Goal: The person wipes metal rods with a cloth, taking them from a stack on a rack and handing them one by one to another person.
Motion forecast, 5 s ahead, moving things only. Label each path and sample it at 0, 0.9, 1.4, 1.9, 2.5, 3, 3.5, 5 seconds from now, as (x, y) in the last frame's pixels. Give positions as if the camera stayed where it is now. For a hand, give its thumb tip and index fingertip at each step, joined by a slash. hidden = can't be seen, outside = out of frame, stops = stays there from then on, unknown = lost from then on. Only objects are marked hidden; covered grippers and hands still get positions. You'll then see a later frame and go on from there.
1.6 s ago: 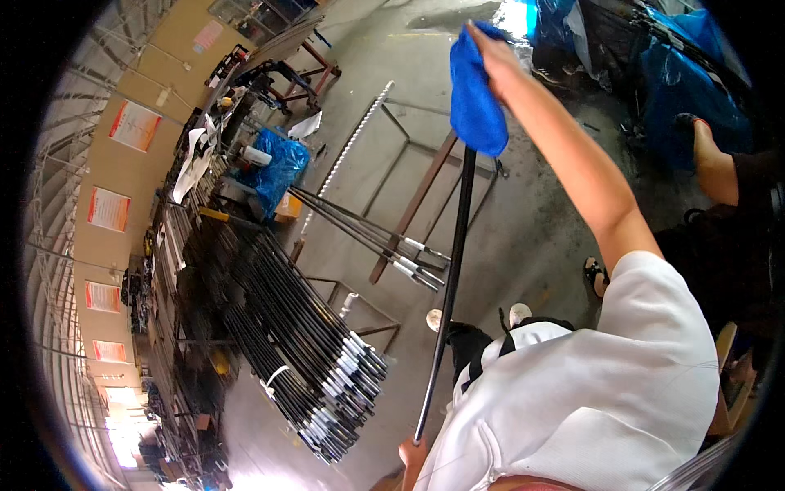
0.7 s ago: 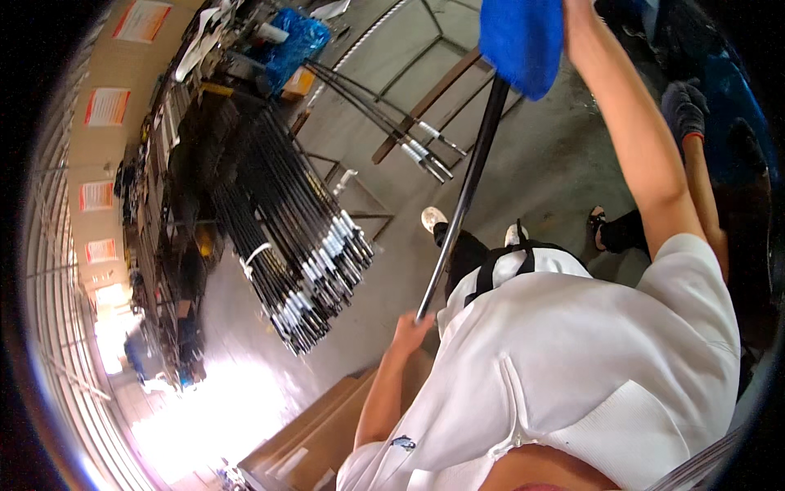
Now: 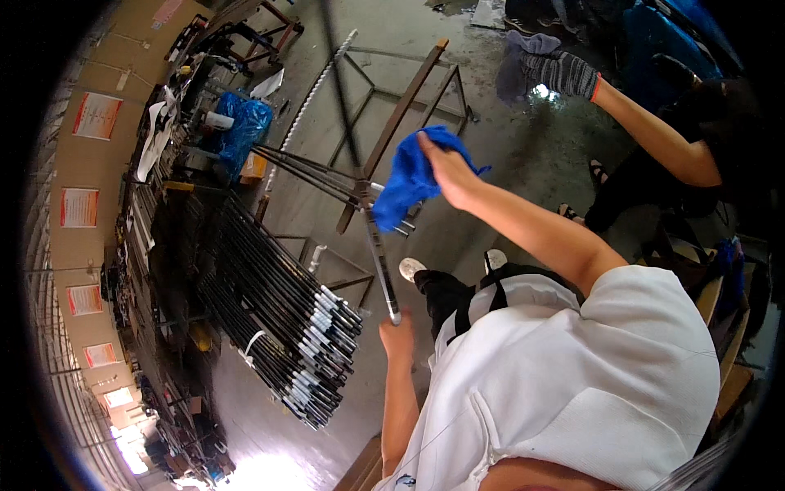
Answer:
blue cloth: (411, 176) (566, 165) (564, 70) (572, 65) (614, 87) (607, 93) (596, 102) (596, 102)
grey cloth: (520, 64) (532, 52) (467, 86) (432, 172) (427, 216) (436, 190) (398, 159) (541, 248)
black rod with white band: (350, 141) outside outside (278, 50) (286, 75) (335, 64) (373, 81) (317, 160)
left hand: (406, 307)/(405, 320) (528, 90)/(511, 71) (441, 108)/(438, 105) (401, 188)/(399, 185) (406, 222)/(402, 218) (429, 196)/(425, 194) (418, 229)/(396, 219) (385, 182)/(379, 190)
right hand: (423, 133)/(413, 157) (584, 160)/(578, 159) (600, 78)/(586, 72) (594, 65)/(580, 58) (637, 89)/(628, 79) (500, 152)/(484, 146) (426, 149)/(399, 157) (556, 265)/(550, 237)

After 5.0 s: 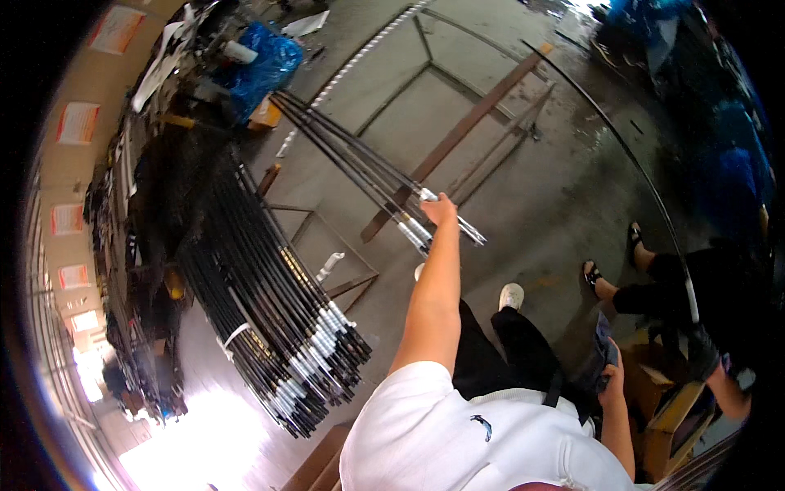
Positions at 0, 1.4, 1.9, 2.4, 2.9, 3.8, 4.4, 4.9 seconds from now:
grey cloth: (601, 354) (607, 289) (545, 271) (686, 33) (678, 46) (494, 388) (642, 112) (540, 265)
black rod with white band: (362, 150) (368, 133) stops
black rod with white band: (628, 153) (484, 83) (537, 106) (560, 229) (573, 258) (484, 182) (525, 319) (325, 187)
left hand: (434, 192)/(423, 199) (540, 269)/(527, 264) (488, 353)/(463, 352) (400, 442)/(390, 447) (408, 453)/(399, 462) (492, 376)/(486, 389) (397, 462)/(394, 463) (412, 284)/(409, 288)
right hand: (606, 371)/(606, 333) (620, 299)/(607, 251) (563, 218)/(552, 219) unknown

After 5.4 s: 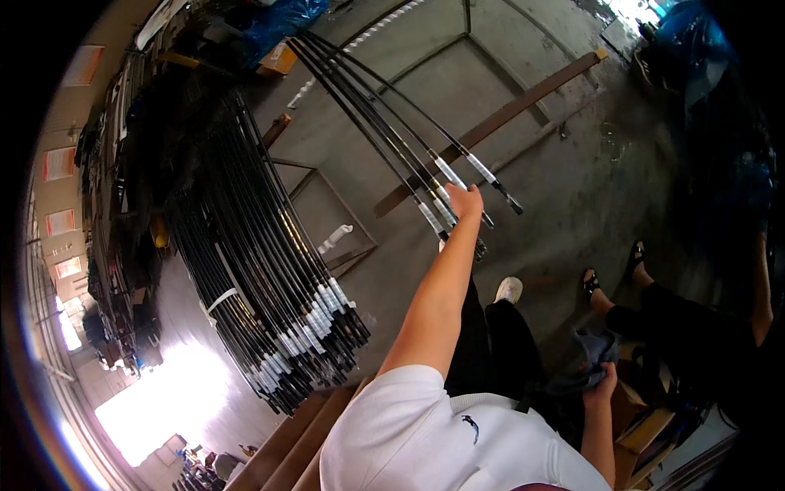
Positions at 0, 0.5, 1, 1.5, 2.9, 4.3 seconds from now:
grey cloth: (589, 358) (577, 352) (595, 335) (581, 342) (642, 352) (759, 291)
black rod with white band: (399, 95) (401, 107) (463, 139) hidden hidden hidden
black rod with white band: hidden hidden (729, 265) (729, 265) hidden (652, 485)
left hand: (472, 183)/(451, 184) (493, 200)/(486, 193) (586, 315)/(587, 320) (606, 365)/(600, 353) (674, 349)/(666, 331) (425, 425)/(417, 434)
right hand: (605, 362)/(598, 355) (588, 362)/(578, 351) (616, 351)/(593, 330) (603, 368)/(592, 355) (660, 345)/(655, 333) unknown

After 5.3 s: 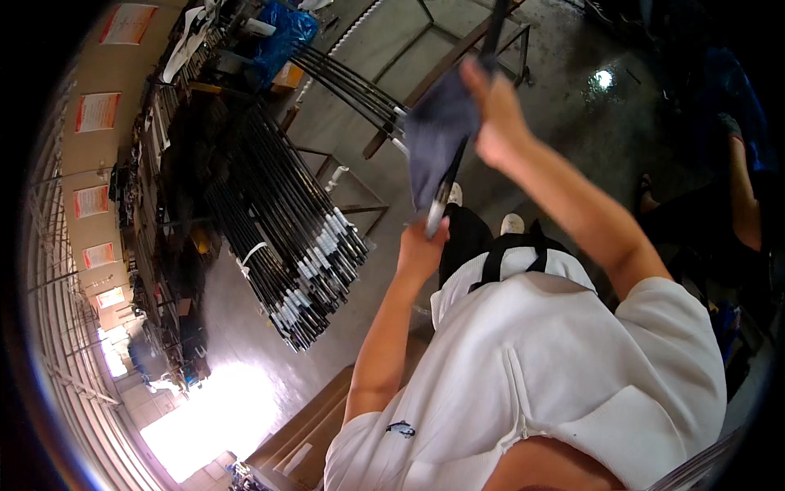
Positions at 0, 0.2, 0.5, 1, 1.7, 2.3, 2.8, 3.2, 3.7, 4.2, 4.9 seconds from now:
grey cloth: (439, 129) (510, 22) (569, 101) (576, 254) (523, 211) (559, 215) (576, 211) (573, 209) (605, 218) (596, 244) (488, 211)
black rod with white band: (481, 76) (499, 98) (351, 70) (367, 68) stops
black rod with white band: hidden hidden hidden hidden hidden hidden (736, 137) (736, 137) (736, 137) (617, 59) (415, 3)
left hand: (446, 221)/(443, 235) (441, 261)/(434, 274) (426, 173)/(421, 183) (439, 109)/(433, 115) (442, 165)/(443, 162) (518, 168)/(523, 169) (531, 175)/(536, 175) (532, 172)/(537, 172) (623, 231)/(624, 231) (676, 119)/(689, 125) (509, 98)/(500, 105)
right hand: (466, 64)/(458, 74) outside (598, 96)/(583, 87) (606, 243)/(585, 234) (557, 184)/(525, 180) (597, 198)/(573, 186) (613, 198)/(589, 184) (604, 195)/(580, 183) (611, 210)/(593, 199) (619, 237)/(604, 218) (492, 156)/(483, 148)

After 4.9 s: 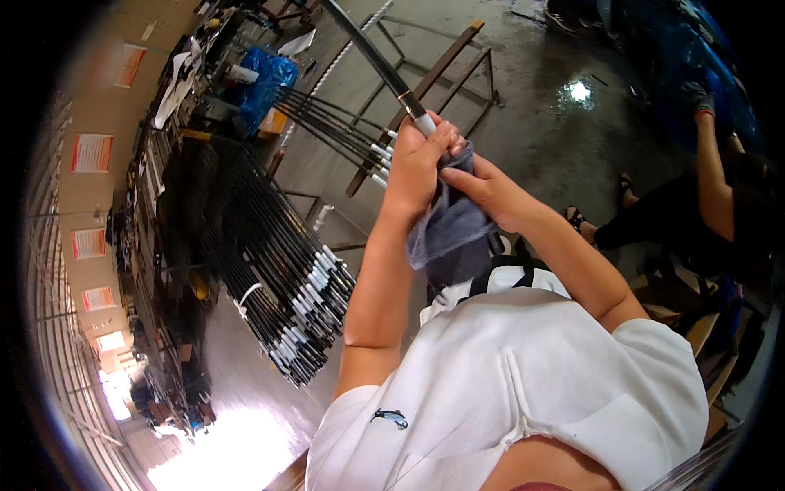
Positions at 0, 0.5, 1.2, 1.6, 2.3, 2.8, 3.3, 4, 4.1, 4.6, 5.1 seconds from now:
grey cloth: (449, 223) (453, 251) (435, 150) (500, 6) (390, 199) (475, 46) (443, 105) (498, 233) (491, 234) (493, 204) (522, 213)
black rod with white band: (365, 49) (330, 39) (493, 38) (484, 113) (411, 94) (421, 168) (313, 128) (331, 109) (331, 107) (340, 112) (340, 112)
left hand: (448, 119)/(442, 126) (423, 119)/(426, 136) (435, 245)/(417, 243) (382, 357)/(376, 364) (416, 258)/(410, 273) (378, 378)/(374, 374) (387, 232)/(382, 241) (421, 147)/(400, 148) (418, 150)/(400, 148) (411, 204)/(411, 202) (458, 182)/(461, 179)
right hand: (444, 173)/(439, 168) (451, 221)/(441, 220) (456, 102)/(447, 117) outside (391, 158)/(393, 171) (479, 8)/(475, 12) (465, 73)/(440, 81) (523, 212)/(505, 210) (518, 208)/(500, 205) (520, 190)/(492, 188) (542, 203)/(518, 194)

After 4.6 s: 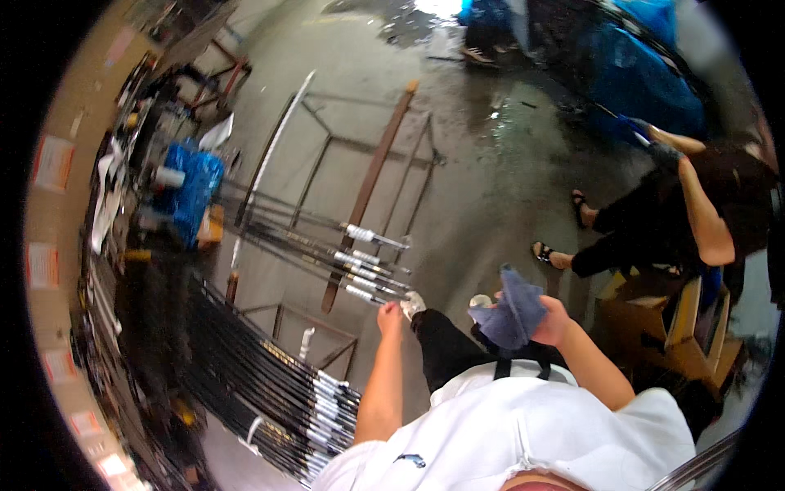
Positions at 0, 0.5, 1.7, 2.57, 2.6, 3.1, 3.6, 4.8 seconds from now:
grey cloth: (510, 312) (533, 306) (569, 317) (447, 334) (448, 330) (511, 131) (550, 111) hidden
black rod with white band: hidden hidden (629, 154) (483, 155) (482, 152) (477, 263) (506, 282) (367, 295)
left hand: (395, 304)/(394, 302) (458, 288)/(459, 284) (678, 212)/(681, 206) (459, 344)/(443, 339) (456, 350)/(439, 346) (414, 449)/(409, 458) (430, 435)/(423, 446) (401, 472)/(397, 475)
right hand: (534, 292)/(503, 294) (549, 290)/(526, 289) (578, 295)/(561, 289) (456, 297)/(456, 302) (453, 296)/(453, 303) (537, 69)/(532, 83) (622, 21)/(608, 46) outside

